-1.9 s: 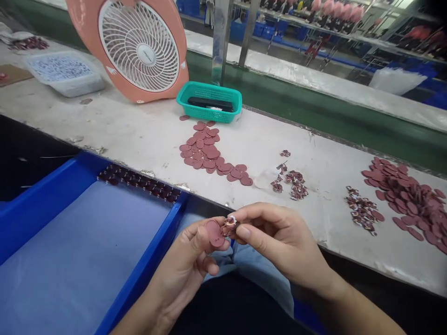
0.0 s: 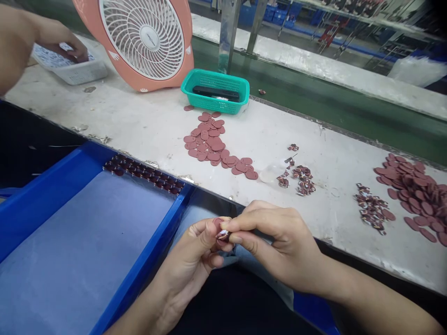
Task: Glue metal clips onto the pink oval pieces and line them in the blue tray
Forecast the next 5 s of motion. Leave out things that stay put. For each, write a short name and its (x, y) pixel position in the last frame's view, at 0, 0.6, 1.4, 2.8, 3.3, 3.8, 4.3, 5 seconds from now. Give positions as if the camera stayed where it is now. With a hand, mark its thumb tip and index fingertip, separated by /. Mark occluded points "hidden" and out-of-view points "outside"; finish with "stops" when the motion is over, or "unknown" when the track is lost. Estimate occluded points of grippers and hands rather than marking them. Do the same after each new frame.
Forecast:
pink oval piece: (220, 232) (216, 229) (211, 228) (111, 177) (114, 180) hidden hidden hidden
small metal clip: (223, 235) (219, 231) (218, 231) (113, 175) (116, 178) hidden hidden hidden
clear plastic glue bottle: (270, 173) (270, 173) (270, 173) (270, 173) (270, 173) (270, 173) (277, 182) (239, 203)
pink oval piece: hidden hidden hidden hidden hidden hidden (205, 190) (197, 205)
left hand: (218, 222)/(226, 227) (214, 220)/(222, 226) (203, 218)/(223, 224) (118, 178)/(114, 177) (122, 179)/(117, 177) (137, 160)/(123, 150) (198, 197)/(206, 192) (193, 209)/(198, 195)
right hand: (234, 234)/(223, 235) (230, 233)/(218, 230) (222, 236)/(211, 223) unknown

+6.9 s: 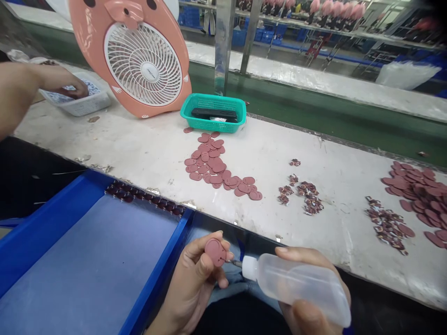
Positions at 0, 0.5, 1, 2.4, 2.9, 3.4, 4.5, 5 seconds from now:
clear plastic glue bottle: hidden hidden (297, 272) (268, 156) stops
pink oval piece: (215, 252) (216, 254) (216, 253) hidden (219, 243) (222, 274) (227, 275) (228, 278)
small metal clip: hidden hidden hidden hidden (307, 167) (232, 266) (234, 283) (235, 293)

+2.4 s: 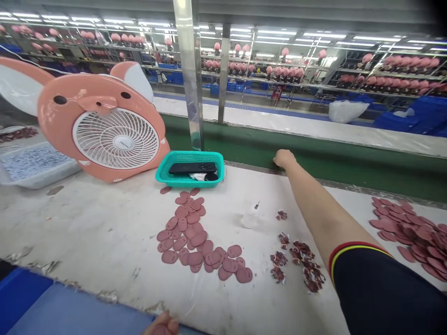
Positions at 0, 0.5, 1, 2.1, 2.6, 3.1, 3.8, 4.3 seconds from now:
small metal clip: hidden (294, 299) outside hidden hidden hidden outside outside
right hand: (267, 156)/(271, 155) (294, 305)/(285, 278) unknown

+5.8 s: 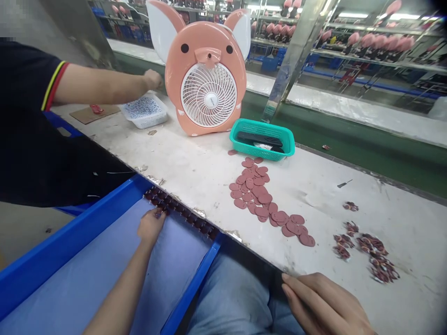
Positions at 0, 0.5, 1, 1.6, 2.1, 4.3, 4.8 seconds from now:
clear plastic glue bottle: (318, 197) (318, 197) (318, 197) (366, 236) (358, 317) hidden hidden
pink oval piece: hidden hidden hidden (275, 230) hidden outside outside
left hand: (166, 212)/(161, 210) (166, 211)/(162, 208) (235, 219)/(235, 206) (273, 230)/(273, 231) outside/(304, 321) outside/(295, 311) outside/(299, 315)
right hand: (292, 289)/(285, 284) (297, 287)/(289, 284) (327, 213)/(345, 194) (335, 234)/(330, 224) outside/(316, 295) unknown

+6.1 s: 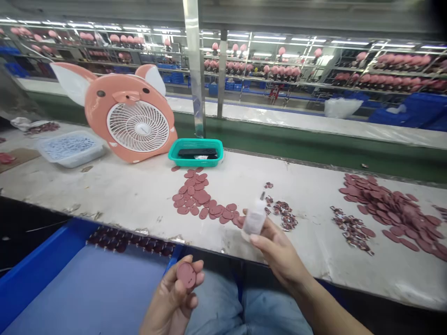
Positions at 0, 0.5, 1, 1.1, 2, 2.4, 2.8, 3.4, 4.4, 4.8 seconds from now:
clear plastic glue bottle: (254, 220) (242, 233) stops
pink oval piece: (186, 275) (197, 278) (209, 280) (212, 281) (222, 303) (221, 303) (219, 302) (215, 325) (207, 297) (208, 300)
small metal clip: (268, 185) (268, 185) (277, 182) (281, 200) (230, 301) (228, 309) (227, 306) outside (216, 295) (215, 300)
right hand: (250, 233)/(245, 217) (265, 214)/(256, 197) (273, 182)/(273, 181) (275, 201)/(271, 198) (232, 308)/(226, 306) (232, 312)/(225, 313) (228, 310)/(223, 311) outside (222, 308)/(210, 283) (217, 309)/(205, 300)

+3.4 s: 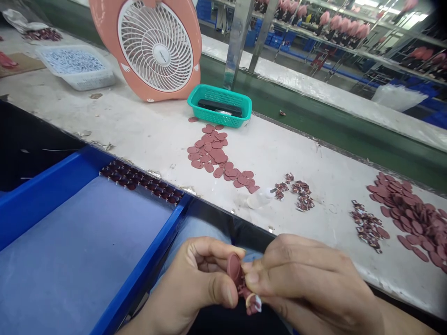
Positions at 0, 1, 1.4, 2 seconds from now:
pink oval piece: (235, 271) (220, 243) (221, 246) (218, 242)
small metal clip: (251, 299) (227, 244) (227, 250) (225, 245)
left hand: (242, 293)/(240, 259) (218, 241)/(224, 233) (219, 246)/(226, 237) (220, 241)/(224, 232)
right hand: (255, 291)/(244, 296) (238, 257)/(228, 233) (234, 256)/(222, 246) (228, 249)/(222, 247)

